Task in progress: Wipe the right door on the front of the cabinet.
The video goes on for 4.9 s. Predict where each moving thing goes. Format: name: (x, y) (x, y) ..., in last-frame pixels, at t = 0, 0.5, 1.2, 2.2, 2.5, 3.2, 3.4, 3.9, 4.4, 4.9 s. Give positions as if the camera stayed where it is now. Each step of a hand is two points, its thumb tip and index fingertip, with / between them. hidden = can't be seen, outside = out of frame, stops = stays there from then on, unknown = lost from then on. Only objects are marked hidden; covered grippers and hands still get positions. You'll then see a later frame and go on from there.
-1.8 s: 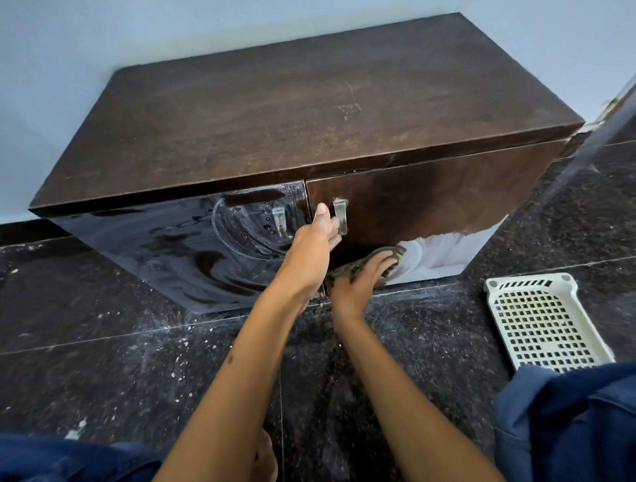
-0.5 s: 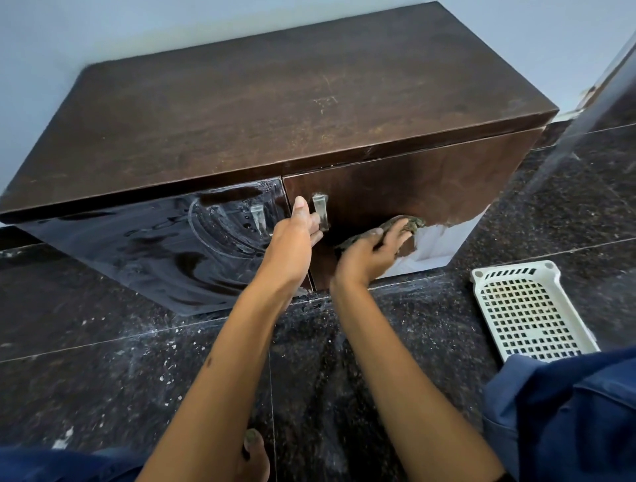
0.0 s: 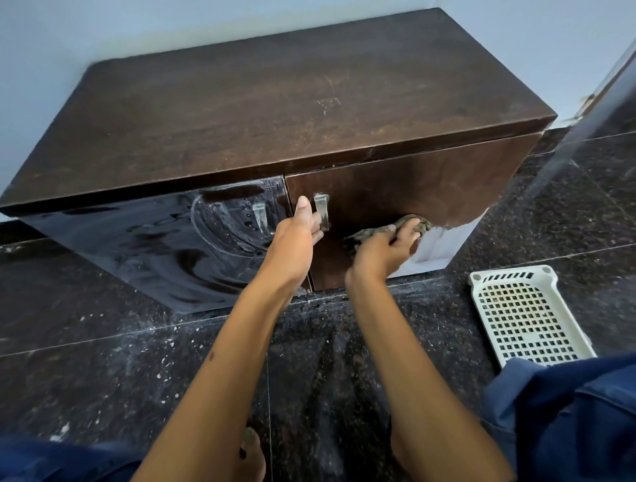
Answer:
dark green checked cloth: (393, 230) (392, 224) (374, 247) (344, 289) (391, 275) (347, 279) (392, 269) (396, 276) (432, 243) (427, 244)
right hand: (391, 232)/(411, 224) (386, 231)/(410, 220) (365, 251)/(394, 240) (353, 281)/(345, 276) (404, 271)/(393, 267) (357, 276)/(357, 268) (402, 265)/(400, 256) (410, 273)/(412, 265) (413, 250)/(440, 240) (413, 250)/(441, 239)

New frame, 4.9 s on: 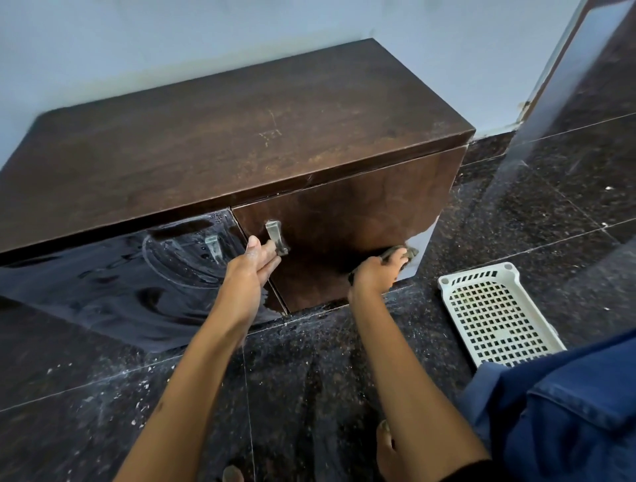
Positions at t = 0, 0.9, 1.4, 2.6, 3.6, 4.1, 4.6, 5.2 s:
dark green checked cloth: (390, 255) (411, 245) (410, 239) (417, 223) (391, 275) (397, 279) (400, 269) (411, 258)
left hand: (251, 237)/(270, 240) (301, 240)/(274, 232) (338, 244)/(286, 230) (331, 260)/(314, 212) (330, 261)/(316, 211) (328, 260)/(316, 213) stops
right hand: (377, 263)/(403, 250) (399, 254)/(427, 239) (405, 247)/(432, 229) (405, 235)/(433, 218) (397, 276)/(411, 263) (406, 283)/(415, 266) (403, 276)/(418, 259) (400, 267)/(426, 255)

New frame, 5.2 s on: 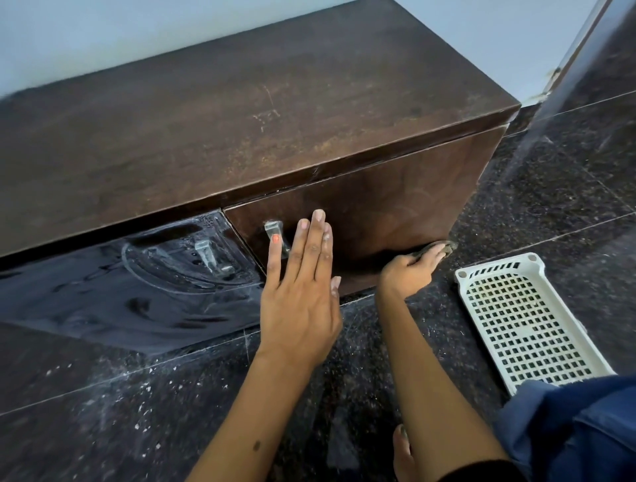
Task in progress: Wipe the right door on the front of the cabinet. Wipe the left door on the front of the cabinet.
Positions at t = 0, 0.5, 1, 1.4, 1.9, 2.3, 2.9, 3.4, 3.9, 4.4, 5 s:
dark green checked cloth: (425, 250) (419, 258) (408, 276) (397, 284) (340, 292) (442, 214) (433, 154) (423, 239) (321, 218) (262, 210) (315, 268)
left hand: (334, 269)/(321, 214) (331, 270)/(318, 215) (334, 268)/(322, 209) (337, 269)/(323, 209) (324, 274)/(309, 216) (296, 286)/(271, 230) (298, 283)/(273, 230) (300, 281)/(272, 227) (212, 268)/(221, 236) (183, 268)/(227, 248) (168, 273)/(216, 255)
right hand: (413, 261)/(441, 247) (410, 264)/(437, 254) (429, 263)/(419, 263) (415, 273)/(407, 269) (343, 277)/(331, 278) (409, 226)/(446, 208) (396, 205)/(409, 161) (417, 244)/(451, 227) (316, 281)/(301, 233) (261, 262)/(245, 227) (303, 309)/(312, 271)

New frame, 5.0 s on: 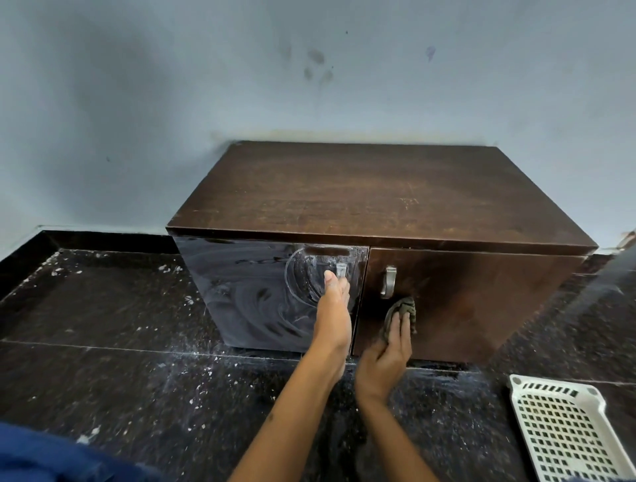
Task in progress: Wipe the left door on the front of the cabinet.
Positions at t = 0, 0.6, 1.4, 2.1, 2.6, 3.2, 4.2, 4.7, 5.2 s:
dark green checked cloth: (401, 313) (373, 239) (355, 276) (357, 263) (357, 274) (353, 268) (340, 280) (310, 258) (323, 258)
left hand: (330, 273)/(346, 275) (298, 264)/(307, 272) (319, 259)/(333, 268) (306, 262)/(331, 271) (307, 264)/(332, 272) (294, 263)/(320, 271) (257, 265)/(283, 270) (262, 261)/(239, 218) (245, 256)/(225, 213)
right hand: (382, 343)/(398, 315) (360, 285)/(362, 248) (345, 298)/(350, 278) (343, 289)/(349, 264) (346, 299)/(349, 276) (339, 296)/(341, 271) (328, 317)/(332, 287) (303, 313)/(302, 276) (317, 303)/(319, 264)

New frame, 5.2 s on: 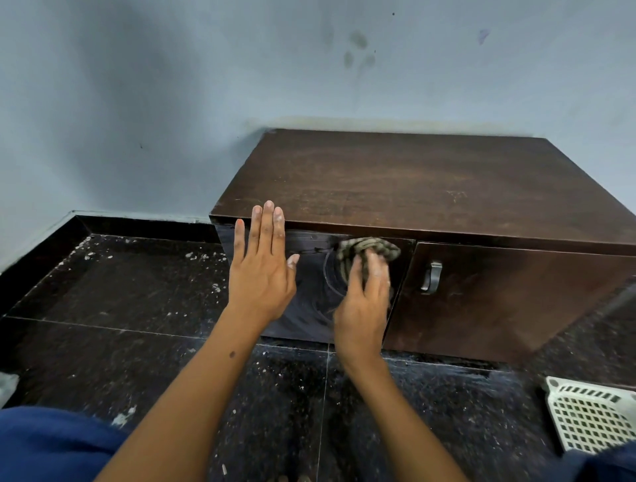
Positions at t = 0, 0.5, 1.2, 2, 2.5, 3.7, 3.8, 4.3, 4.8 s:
dark green checked cloth: (367, 253) (355, 256) (350, 254) (363, 283) (325, 276) (338, 296) (352, 279) (329, 249) (322, 254)
left hand: (292, 249)/(273, 205) (292, 248)/(275, 205) (313, 279)/(303, 237) (304, 285)/(293, 243) (282, 280)/(260, 247) (302, 248)/(339, 284) (284, 236)/(320, 268) (203, 235)/(224, 236) (198, 241)/(220, 240)
right hand: (359, 299)/(363, 260) (339, 284)/(359, 250) (331, 281)/(356, 250) (352, 299)/(378, 273) (318, 310)/(315, 279) (331, 301)/(340, 276) (347, 291)/(354, 267) (333, 279)/(323, 260) (328, 286)/(318, 258)

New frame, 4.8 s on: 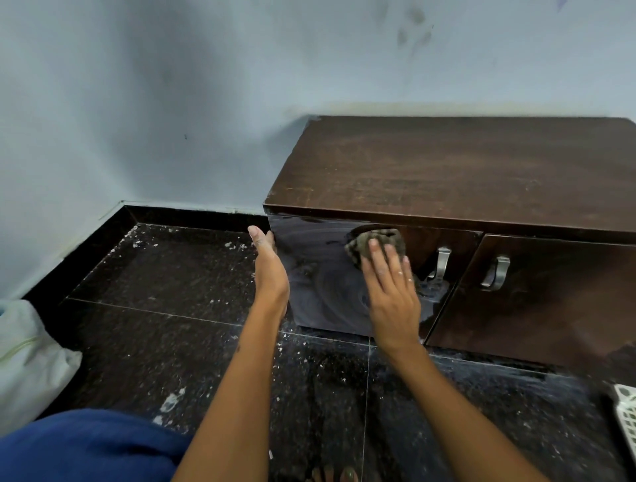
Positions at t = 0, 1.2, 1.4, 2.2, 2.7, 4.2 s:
dark green checked cloth: (375, 244) (326, 244) (325, 228) (305, 236) (300, 230) (329, 250)
left hand: (252, 229)/(269, 228) (256, 238)/(274, 234) (249, 235)/(273, 233) (237, 239)/(275, 236) (224, 247)/(254, 241) (242, 238)/(268, 239)
right hand: (381, 277)/(370, 248) (329, 270)/(318, 249) (325, 256)/(316, 229) (309, 266)/(297, 237) (303, 261)/(293, 233) (330, 286)/(320, 255)

